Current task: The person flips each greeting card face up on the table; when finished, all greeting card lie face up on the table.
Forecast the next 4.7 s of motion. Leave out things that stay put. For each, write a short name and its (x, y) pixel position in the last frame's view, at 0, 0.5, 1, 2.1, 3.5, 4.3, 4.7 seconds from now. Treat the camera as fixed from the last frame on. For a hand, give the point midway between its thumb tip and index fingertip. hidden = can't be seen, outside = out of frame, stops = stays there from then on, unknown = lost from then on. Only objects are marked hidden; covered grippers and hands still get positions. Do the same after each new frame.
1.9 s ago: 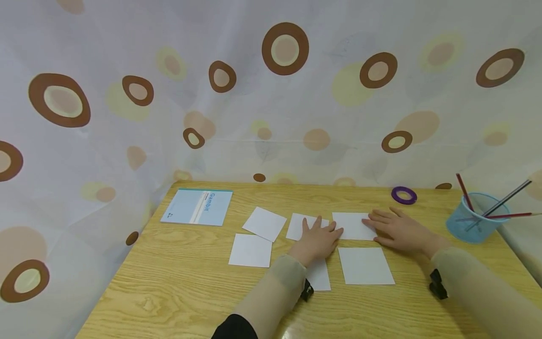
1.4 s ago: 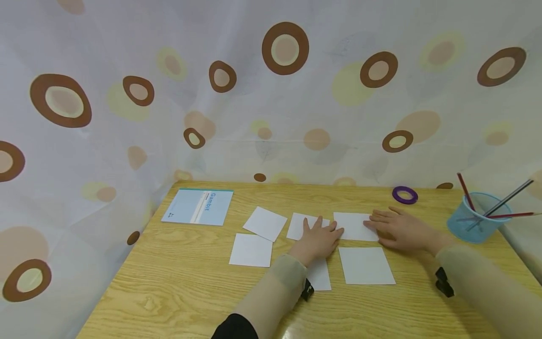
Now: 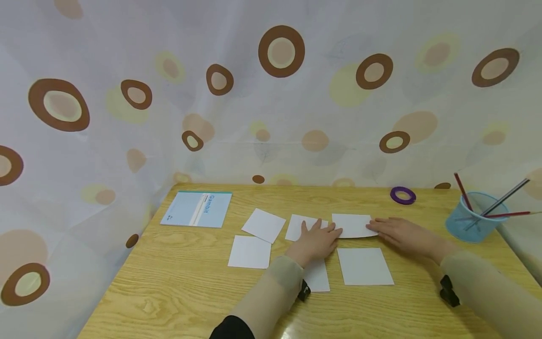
greeting card with red flowers: (354, 226) (355, 223) (359, 218) (362, 212) (356, 213) (358, 217) (359, 218)
left hand: (344, 233) (346, 229) (348, 222) (346, 217) (341, 213) stops
right hand: (375, 229) (378, 224) (380, 213) (382, 206) (380, 207) (380, 211) (381, 213)

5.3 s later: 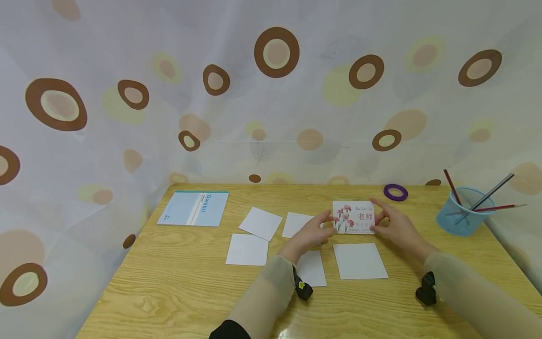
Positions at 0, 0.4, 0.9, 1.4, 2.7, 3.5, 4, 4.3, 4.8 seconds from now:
left hand: (339, 217) (339, 218) (340, 218) (341, 219) (340, 222) (342, 243) (344, 251) (343, 253) (344, 257)
right hand: (374, 211) (372, 212) (370, 213) (368, 214) (368, 219) (378, 234) (380, 248) (379, 250) (377, 255)

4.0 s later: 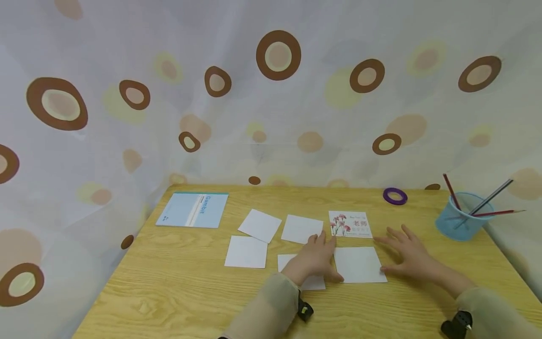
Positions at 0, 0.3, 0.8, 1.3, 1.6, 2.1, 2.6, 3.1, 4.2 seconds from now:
right hand: (379, 251) (378, 253) (376, 258) (376, 258) (378, 258) (378, 256) (378, 257) (381, 260) (381, 263)

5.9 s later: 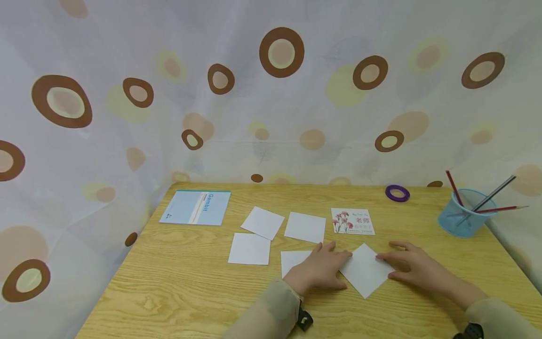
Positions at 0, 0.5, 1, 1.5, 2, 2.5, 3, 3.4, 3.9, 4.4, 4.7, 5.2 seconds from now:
greeting card with red calligraphy: (366, 270) (364, 271) (369, 263) (371, 259) (371, 254) (368, 251) (368, 253) (368, 252) (364, 251) (364, 251) (364, 254) (363, 257)
left hand: (353, 266) (353, 263) (360, 260) (363, 258) (362, 250) (358, 242) (351, 236) (349, 236) (346, 236) (345, 238) (345, 241) (345, 247)
right hand: (383, 263) (384, 267) (387, 259) (389, 254) (391, 246) (392, 241) (393, 237) (392, 235) (385, 243) (383, 252) (382, 254) (379, 257)

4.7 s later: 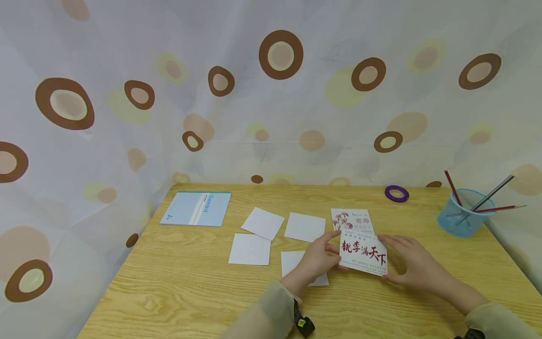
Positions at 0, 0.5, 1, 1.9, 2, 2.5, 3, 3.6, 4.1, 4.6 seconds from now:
left hand: (344, 241) (345, 247) (345, 248) (345, 249) (346, 249) (346, 249) (346, 246) (319, 226) (299, 220) (291, 221)
right hand: (382, 253) (379, 257) (377, 257) (375, 255) (375, 255) (375, 256) (374, 255) (356, 239) (334, 227) (320, 229)

